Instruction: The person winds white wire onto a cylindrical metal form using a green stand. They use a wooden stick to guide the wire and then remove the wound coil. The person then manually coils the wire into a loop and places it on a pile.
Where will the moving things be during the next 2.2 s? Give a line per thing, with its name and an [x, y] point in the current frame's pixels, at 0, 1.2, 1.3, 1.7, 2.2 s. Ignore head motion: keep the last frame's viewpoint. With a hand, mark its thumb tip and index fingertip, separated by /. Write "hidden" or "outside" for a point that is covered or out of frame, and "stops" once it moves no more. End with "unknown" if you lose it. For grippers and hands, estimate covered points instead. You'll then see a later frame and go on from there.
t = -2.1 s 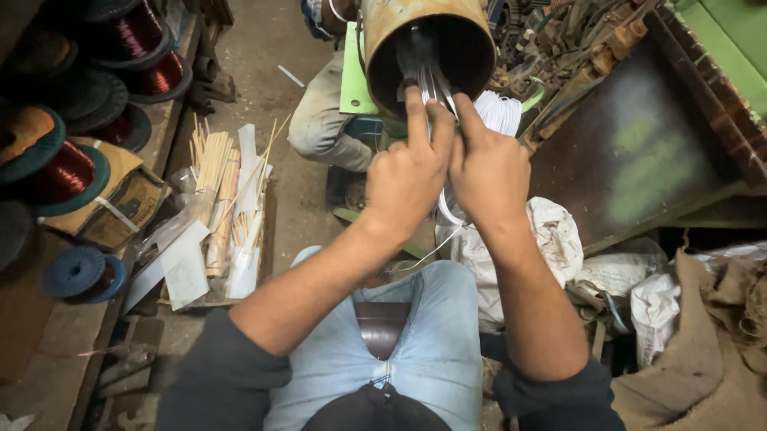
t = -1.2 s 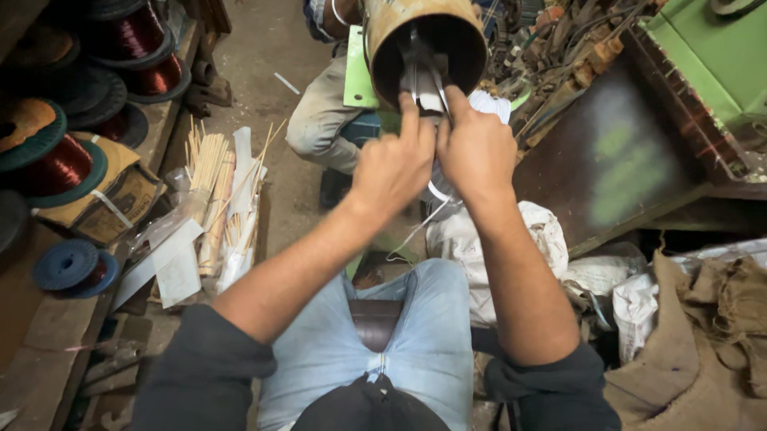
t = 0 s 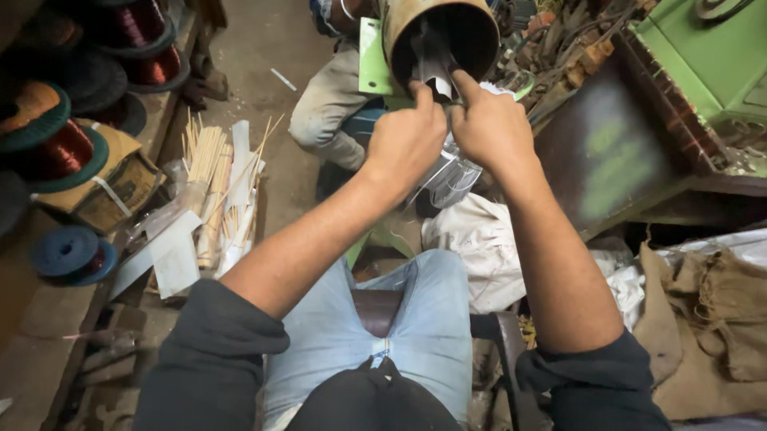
coil of white wire: [467, 150] [483, 143] stops
left hand: [430, 122]/[423, 110] [436, 99]/[426, 103] [446, 99]/[428, 102] [428, 128]/[429, 114] [427, 127]/[434, 107]
right hand: [455, 107]/[457, 70] [466, 82]/[465, 75] [466, 79]/[466, 77] [479, 129]/[471, 108] [470, 126]/[459, 87]

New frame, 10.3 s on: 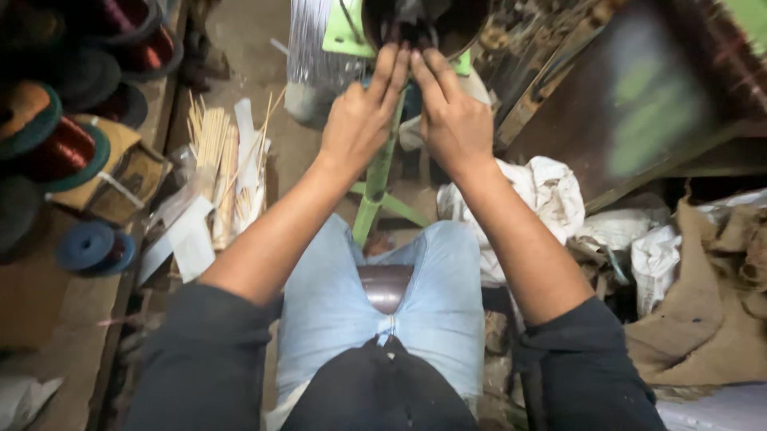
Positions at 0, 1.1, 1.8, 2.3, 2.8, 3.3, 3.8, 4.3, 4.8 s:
cylindrical metal stator housing: [424, 17] hidden outside stops
coil of white wire: [319, 50] [502, 39] [484, 93] stops
right hand: [432, 90]/[419, 47] [496, 70]/[506, 25] [429, 98]/[416, 69] [418, 71]/[425, 26] [419, 67]/[417, 34] [405, 41]/[411, 8] [406, 31]/[408, 8] [409, 22]/[412, 3] [425, 84]/[411, 49]

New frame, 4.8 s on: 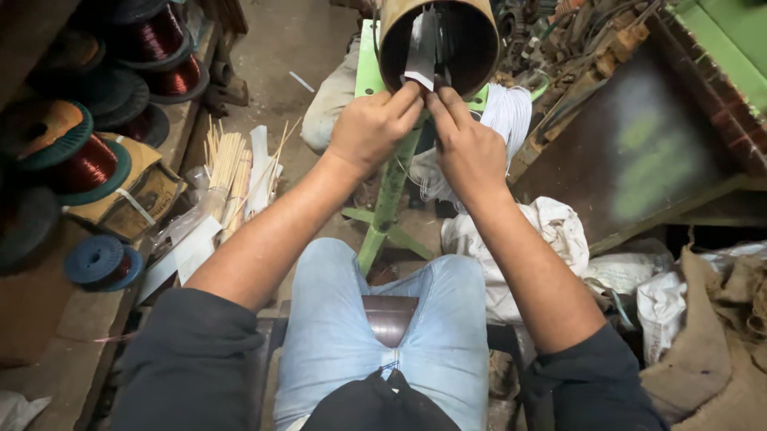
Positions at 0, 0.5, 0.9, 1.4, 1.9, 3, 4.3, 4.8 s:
long thin wooden stick: hidden hidden hidden hidden hidden [171, 171] [534, 304] [530, 301]
left hand: [404, 114]/[413, 98] [391, 119]/[405, 90] [301, 216]/[295, 201] [237, 326]/[235, 319] [237, 233]/[236, 226] [207, 292]/[205, 287] [425, 118]/[429, 94] [425, 118]/[430, 92]
right hand: [444, 126]/[433, 95] [451, 146]/[452, 121] [436, 293]/[443, 272] [430, 304]/[440, 286] [448, 307]/[460, 290] [436, 304]/[446, 288] [479, 200]/[487, 202] [477, 202]/[483, 201]

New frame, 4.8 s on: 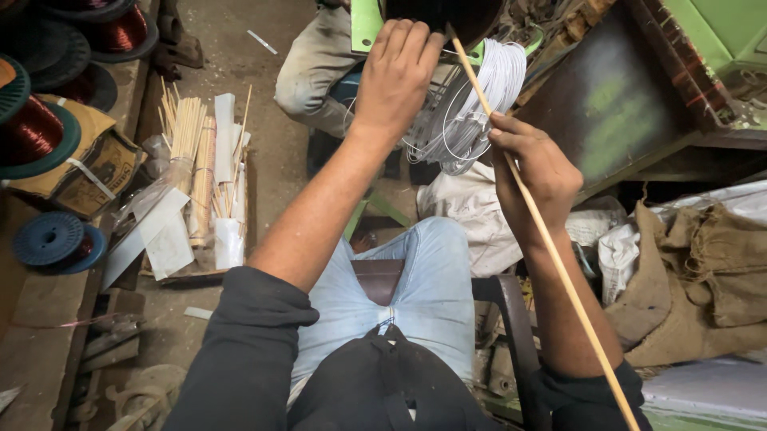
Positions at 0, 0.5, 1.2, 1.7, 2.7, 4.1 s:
long thin wooden stick: [543, 230] [537, 228] [514, 195] [488, 224] [491, 207] [503, 215]
left hand: [427, 59]/[433, 30] [425, 59]/[433, 30] [424, 60]/[433, 30] [430, 56]/[432, 29] [423, 68]/[425, 46] [424, 68]/[427, 45]
right hand: [490, 138]/[498, 135] [488, 139]/[494, 137] [488, 125]/[488, 119] [457, 92]/[463, 95] [457, 39]/[451, 30] [470, 117]/[476, 107]

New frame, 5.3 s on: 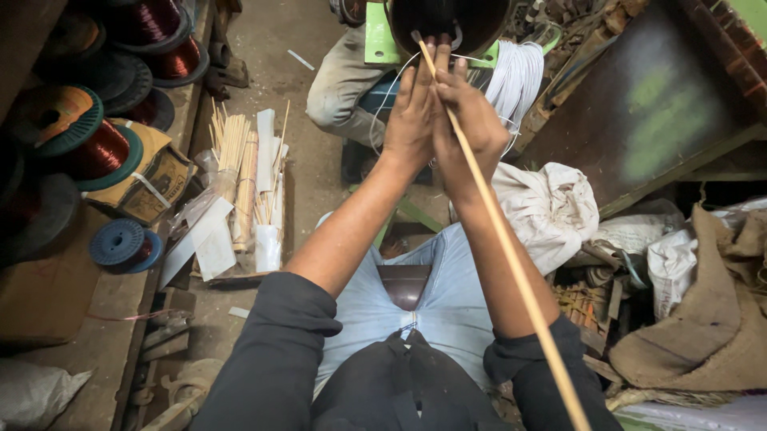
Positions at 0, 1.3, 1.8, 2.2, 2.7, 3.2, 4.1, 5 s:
long thin wooden stick: [485, 198] [398, 182] [396, 148] [405, 134] [468, 90] [470, 179] [472, 294] [443, 349]
left hand: [451, 95]/[457, 54] [437, 97]/[436, 64] [439, 92]/[437, 54] [434, 78]/[436, 37] [410, 45]/[467, 33] [446, 95]/[461, 44] [445, 62]/[434, 41] [381, 89]/[352, 53]
right hand: [438, 95]/[446, 85] [411, 68]/[417, 50] [405, 39]/[414, 40] [405, 32]/[415, 30] [417, 8]/[430, 6] outside [478, 337]/[474, 332] [473, 359]/[473, 342]

